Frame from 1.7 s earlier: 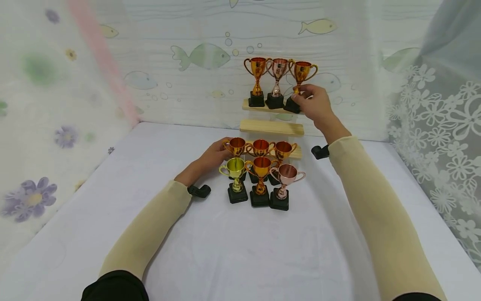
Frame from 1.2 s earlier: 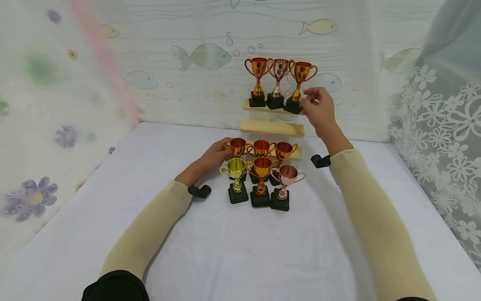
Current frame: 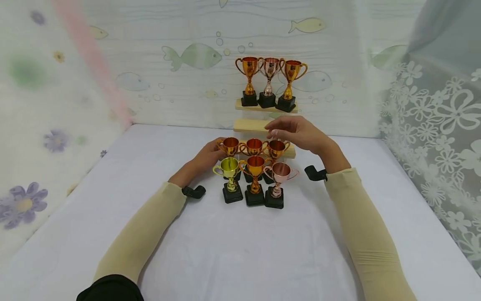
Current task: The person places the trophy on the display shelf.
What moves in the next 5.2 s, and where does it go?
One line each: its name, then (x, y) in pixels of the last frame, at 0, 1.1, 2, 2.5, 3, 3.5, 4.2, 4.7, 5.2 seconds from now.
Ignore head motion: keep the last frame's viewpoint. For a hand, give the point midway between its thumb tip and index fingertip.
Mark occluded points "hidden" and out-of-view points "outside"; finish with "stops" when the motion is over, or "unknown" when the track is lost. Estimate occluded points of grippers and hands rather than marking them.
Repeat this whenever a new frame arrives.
orange-gold trophy with black base: (274, 157) (274, 157) (274, 159) (273, 158) (273, 159) (273, 157) (279, 156) (280, 154) (284, 150)
right hand: (269, 132) (265, 146) (265, 148) (265, 150) (265, 148) (266, 151) (272, 148) (272, 147) (277, 142)

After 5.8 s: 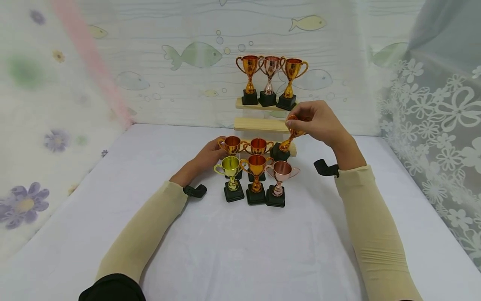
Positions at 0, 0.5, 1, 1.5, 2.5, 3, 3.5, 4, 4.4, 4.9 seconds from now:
orange-gold trophy with black base: (289, 137) (283, 119) (267, 102) (255, 102) (247, 103) stops
right hand: (285, 123) (278, 102) (256, 87) (242, 86) (233, 87) (233, 87) (241, 83) (264, 83) (280, 93) (294, 105)

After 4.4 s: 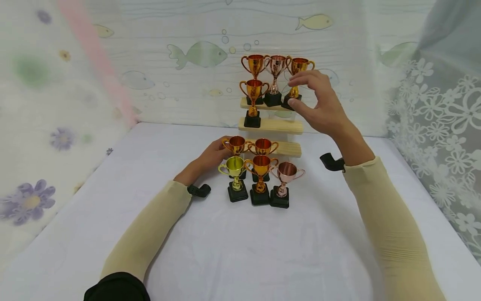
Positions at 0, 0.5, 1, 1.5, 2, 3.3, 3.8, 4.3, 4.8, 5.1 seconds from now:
orange-gold trophy with black base: (262, 155) (262, 155) (262, 155) (262, 155) (262, 155) (261, 154) (262, 153) (268, 145) (269, 134) (270, 131)
right hand: (287, 94) (300, 106) (291, 131) (278, 150) (273, 157) (266, 159) (267, 157) (264, 146) (266, 137) (266, 131)

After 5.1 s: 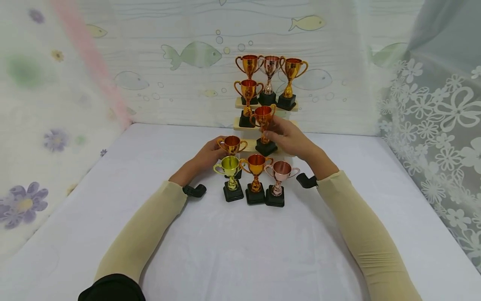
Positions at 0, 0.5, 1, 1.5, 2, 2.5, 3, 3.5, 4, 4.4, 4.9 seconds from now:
orange-gold trophy with black base: (265, 130) (259, 123) (261, 115) (266, 111) (265, 110) stops
right hand: (261, 131) (257, 123) (258, 116) (263, 112) (262, 114) (260, 115) (264, 117) (264, 119) (267, 120) (270, 123) (274, 127)

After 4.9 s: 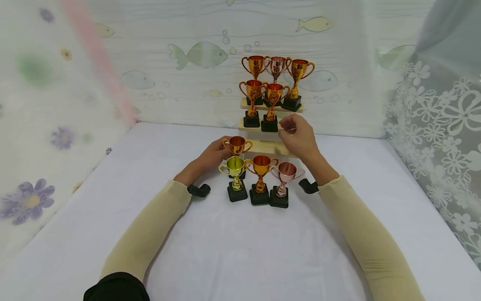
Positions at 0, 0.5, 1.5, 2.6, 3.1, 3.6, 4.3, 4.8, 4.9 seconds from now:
rose-pink trophy with black base: (283, 185) (283, 185) (283, 184) (283, 178) (285, 173) (285, 165) (294, 149) (300, 146) (301, 144)
right hand: (279, 127) (280, 152) (277, 184) (278, 179) (281, 173) (282, 166) (290, 151) (296, 148) (297, 146)

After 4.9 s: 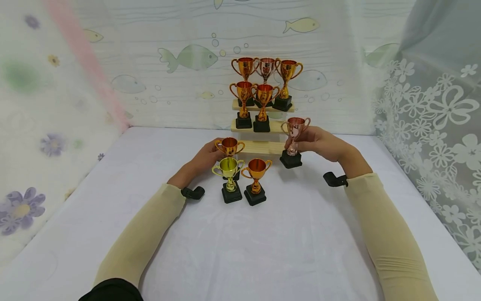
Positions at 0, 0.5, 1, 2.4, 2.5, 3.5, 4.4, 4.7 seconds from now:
rose-pink trophy with black base: (293, 143) (294, 136) (296, 127) (285, 140) (284, 140) (290, 109) stops
right hand: (289, 145) (290, 136) (291, 128) (292, 122) (292, 122) (304, 112) (291, 120) (289, 120)

